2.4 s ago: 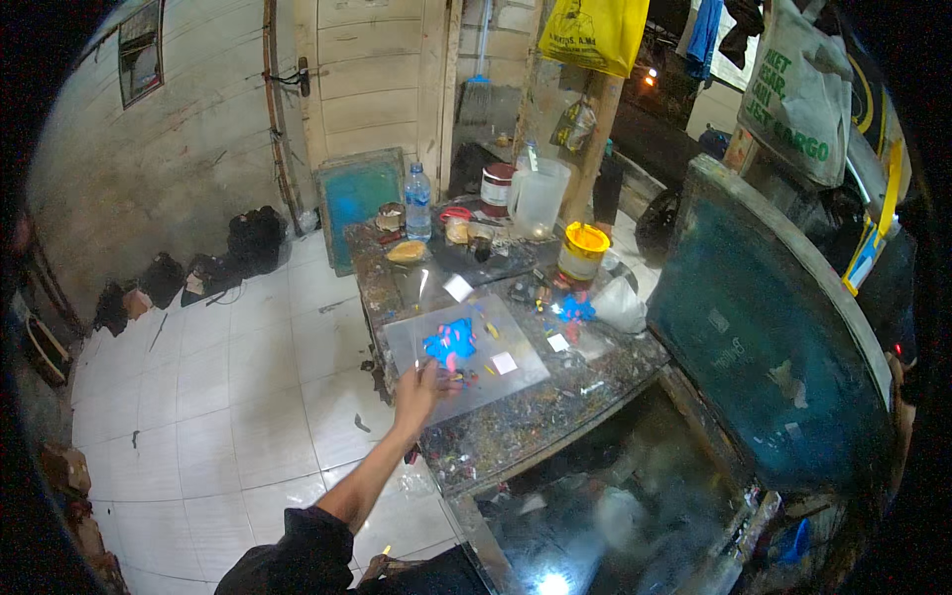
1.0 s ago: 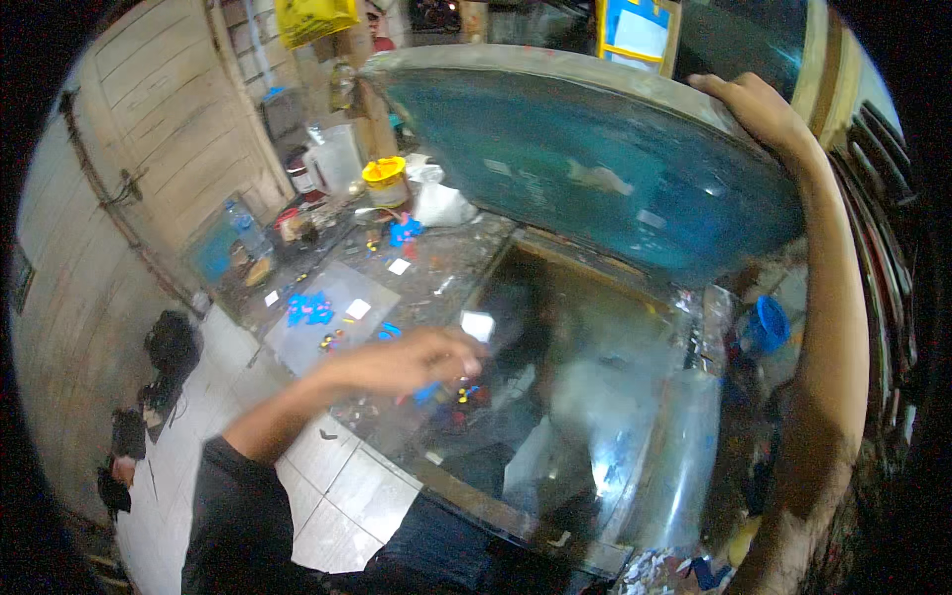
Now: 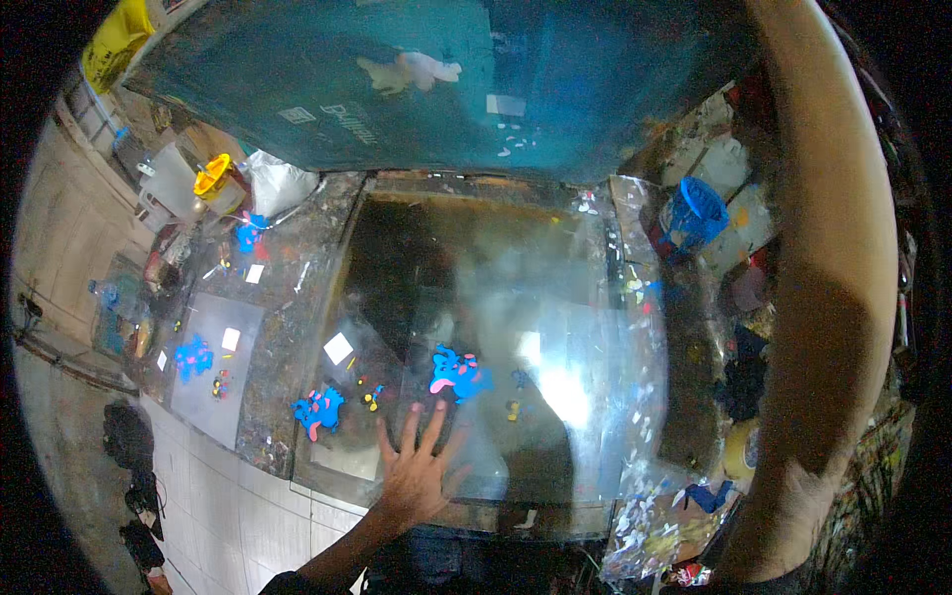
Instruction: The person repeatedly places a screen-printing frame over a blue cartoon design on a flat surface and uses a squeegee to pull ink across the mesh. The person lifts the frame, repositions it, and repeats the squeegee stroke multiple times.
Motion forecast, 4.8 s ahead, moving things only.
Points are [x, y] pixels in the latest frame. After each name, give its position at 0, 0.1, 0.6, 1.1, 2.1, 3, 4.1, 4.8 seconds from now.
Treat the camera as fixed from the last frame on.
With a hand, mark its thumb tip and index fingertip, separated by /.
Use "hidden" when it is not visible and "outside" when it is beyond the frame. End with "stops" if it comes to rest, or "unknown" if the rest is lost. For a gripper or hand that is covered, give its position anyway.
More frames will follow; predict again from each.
screen-printing frame with teal mesh: [446, 82] [447, 81] [451, 80] [454, 80] [423, 316] [425, 325] [417, 72] [433, 81]
small squeegee: hidden hidden hidden hidden [522, 363] [511, 435] hidden hidden
clear plastic sheet with blue cartoon: [491, 384] [491, 381] [487, 385] [489, 383] hidden hidden [493, 366] [209, 356]
clear plastic sheet with blue cartoon: [342, 399] [342, 399] [342, 399] [342, 399] [342, 399] [342, 399] [342, 399] [478, 382]
left hand: [468, 470]/[463, 424] [466, 465]/[456, 420] [460, 476]/[452, 430] [455, 475]/[448, 431] [402, 468]/[379, 440] [402, 475]/[379, 446] [433, 371]/[435, 350] [488, 443]/[505, 398]

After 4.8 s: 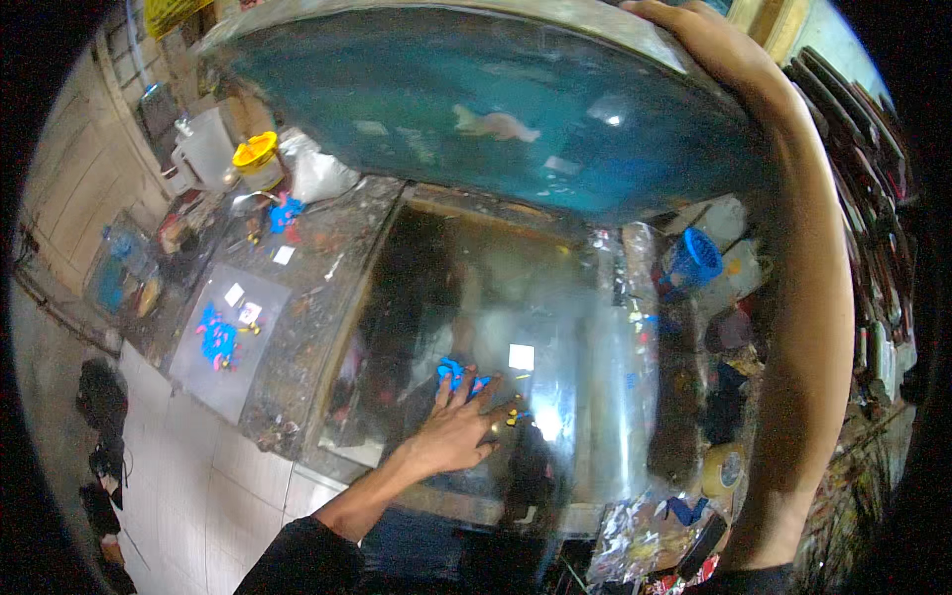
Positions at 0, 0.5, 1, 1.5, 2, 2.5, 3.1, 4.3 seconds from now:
screen-printing frame with teal mesh: [498, 112] [511, 115] [514, 112] [509, 112] [493, 113] [508, 113] [469, 145] [437, 330]
clear plastic sheet with blue cartoon: [488, 390] [491, 387] [495, 388] [496, 389] [499, 386] [495, 388] [516, 405] hidden
left hand: [490, 447]/[511, 407] [454, 466]/[454, 423] [439, 470]/[448, 424] [451, 472]/[460, 428] [457, 448]/[464, 404] [447, 460]/[455, 411] [536, 423]/[538, 367] [411, 478]/[403, 446]
right hand: [645, 11]/[625, 4] outside outside outside [624, 13]/[634, 33] outside [610, 67]/[657, 94] [532, 365]/[529, 353]

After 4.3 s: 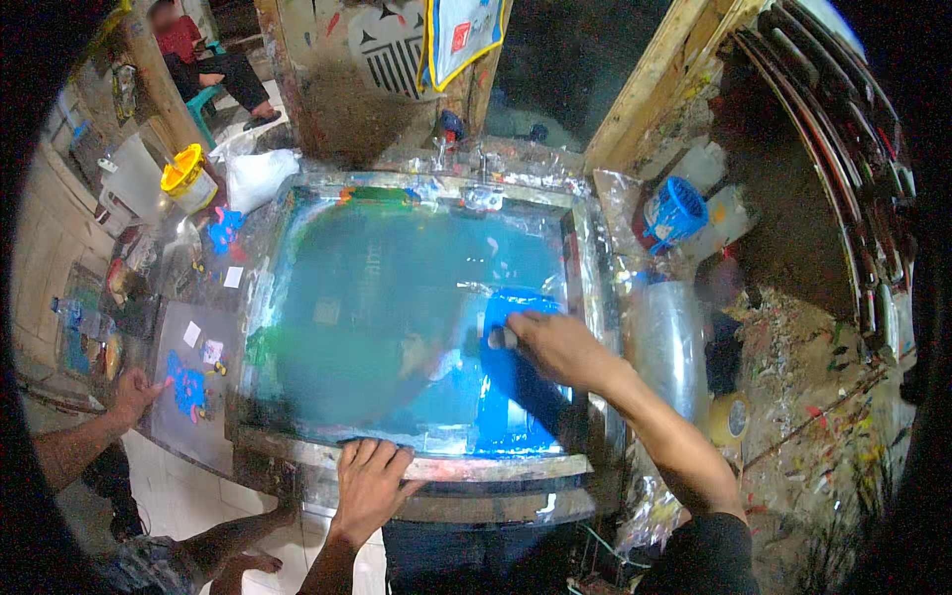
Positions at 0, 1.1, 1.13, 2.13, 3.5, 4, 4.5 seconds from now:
screen-printing frame with teal mesh: [414, 324] [428, 326] [429, 326] [415, 48] [441, 66] [442, 63] [491, 72]
small squeegee: [515, 336] [551, 420] [560, 406] hidden hidden hidden hidden
clear plastic sheet with blue cartoon: hidden hidden hidden [345, 345] [165, 379] stops
clear plastic sheet with blue cartoon: hidden hidden hidden [182, 396] [372, 419] [257, 345] [482, 386]
clear plastic sheet with blue cartoon: hidden hidden hidden hidden hidden [348, 415] [452, 331]
left hand: [424, 486]/[408, 457] [425, 470]/[393, 436] [425, 455]/[385, 424] [276, 390]/[282, 378] [422, 415]/[410, 414] [298, 382]/[265, 388] [497, 445]/[510, 402]
right hand: [524, 345]/[518, 332] [532, 425]/[568, 403] [542, 410]/[585, 392] outside outside outside outside

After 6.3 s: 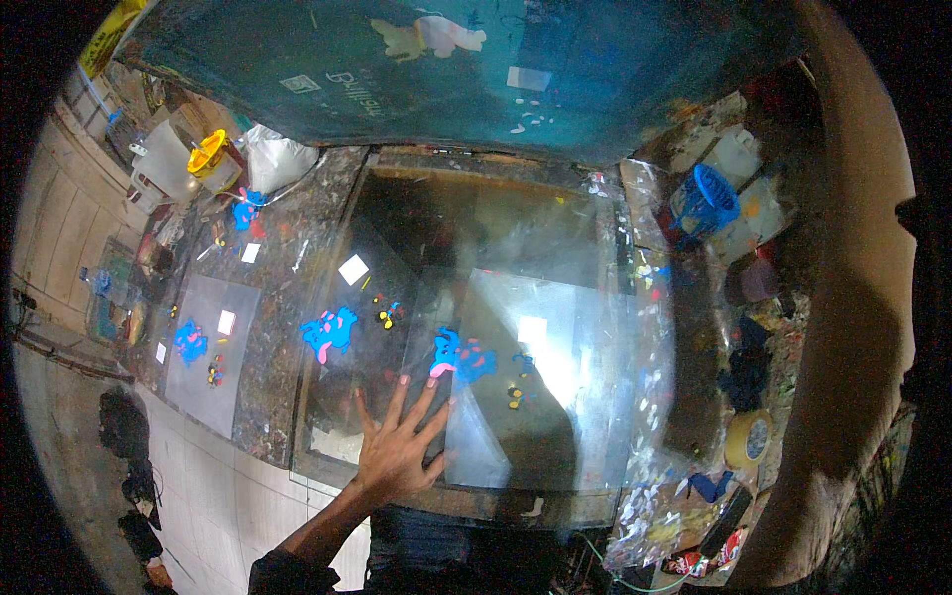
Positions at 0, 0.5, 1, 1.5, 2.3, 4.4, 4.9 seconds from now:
screen-printing frame with teal mesh: [454, 59] [434, 44] [409, 314] [422, 310] [361, 102] hidden [458, 54]
clear plastic sheet with blue cartoon: [494, 369] [182, 328] stops
clear plastic sheet with blue cartoon: [357, 315] [357, 315] [357, 315] [357, 315] [357, 315] [495, 367] [497, 366]
left hand: [451, 453]/[449, 402] [561, 493]/[571, 453] [399, 460]/[385, 431] [402, 466]/[388, 437] [486, 359]/[473, 303] [449, 455]/[447, 398] [464, 455]/[459, 399]
right hand: outside outside [516, 405]/[527, 380] [522, 425]/[522, 411] outside/[655, 4] unknown

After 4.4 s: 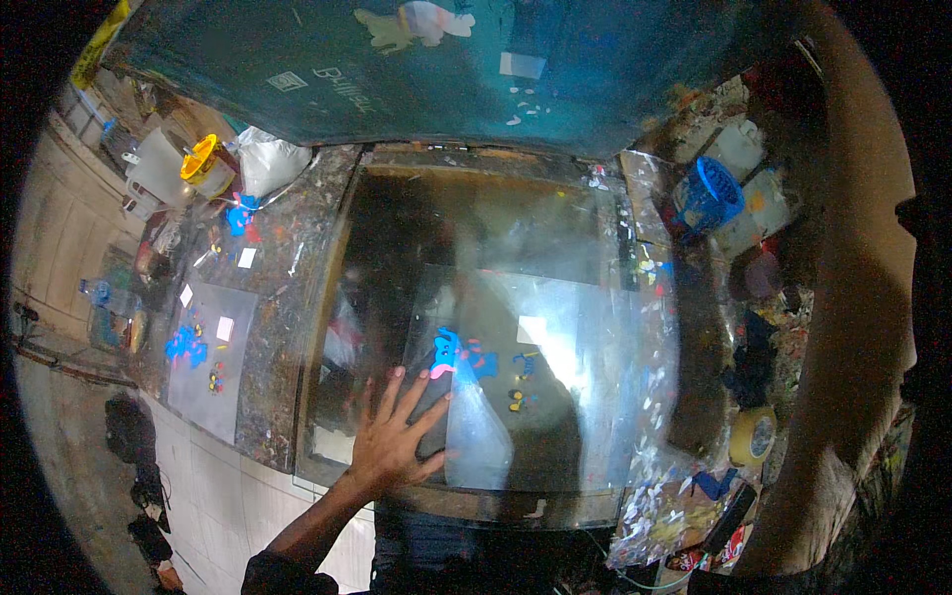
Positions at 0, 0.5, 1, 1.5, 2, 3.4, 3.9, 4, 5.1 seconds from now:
screen-printing frame with teal mesh: hidden [443, 50] [387, 269] [418, 308] [423, 304] [426, 18] [425, 21] [430, 23] [409, 39]
small squeegee: hidden hidden [539, 382] [558, 345] [536, 336] hidden hidden hidden hidden
clear plastic sheet with blue cartoon: [494, 366] [495, 366] hidden hidden hidden [419, 327] [173, 346] stops
clear plastic sheet with blue cartoon: [206, 354] [206, 354] [206, 354] [206, 354] [206, 354] [206, 354] [211, 345] [212, 344] [278, 383]
left hand: [448, 456]/[445, 399] [463, 456]/[457, 400] [350, 419]/[328, 370] [405, 462]/[388, 436] [403, 468]/[387, 440] [355, 355]/[358, 352] [249, 389]/[237, 374] [242, 386]/[236, 376] [311, 392]/[307, 361]

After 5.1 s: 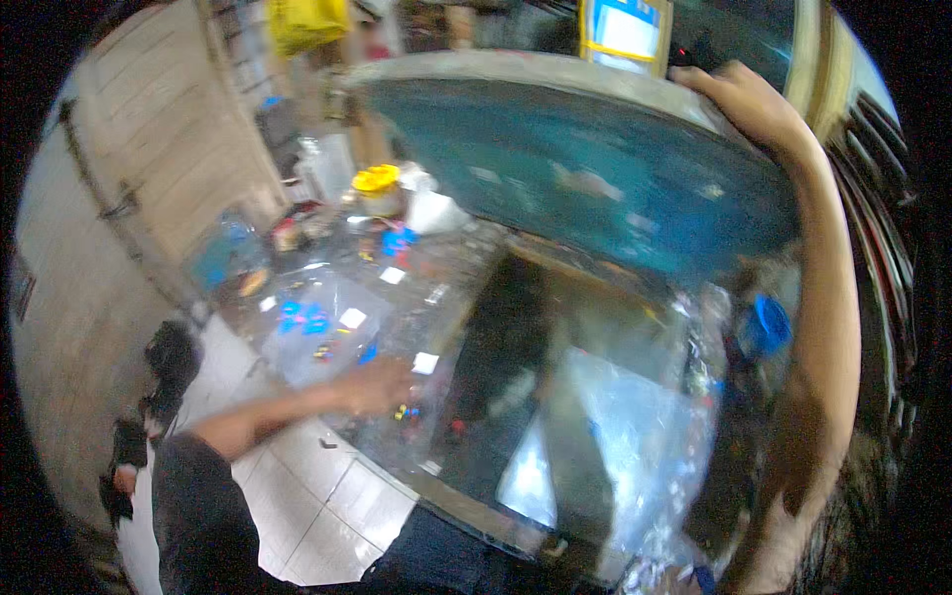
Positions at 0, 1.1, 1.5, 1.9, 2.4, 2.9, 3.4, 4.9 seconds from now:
screen-printing frame with teal mesh: [580, 164] [596, 177] [594, 176] [597, 173] [517, 299] [512, 365] [512, 365] [560, 241]
small squeegee: hidden hidden hidden hidden [655, 331] [612, 404] [637, 383] hidden
clear plastic sheet with blue cartoon: [394, 379] [523, 421] [565, 431] stops
right hand: [677, 77]/[685, 86] [692, 52]/[693, 60] [692, 52]/[693, 61] [694, 59]/[689, 66] [632, 338]/[677, 339] [613, 422]/[612, 408] [634, 396]/[639, 388] [678, 210]/[720, 246]

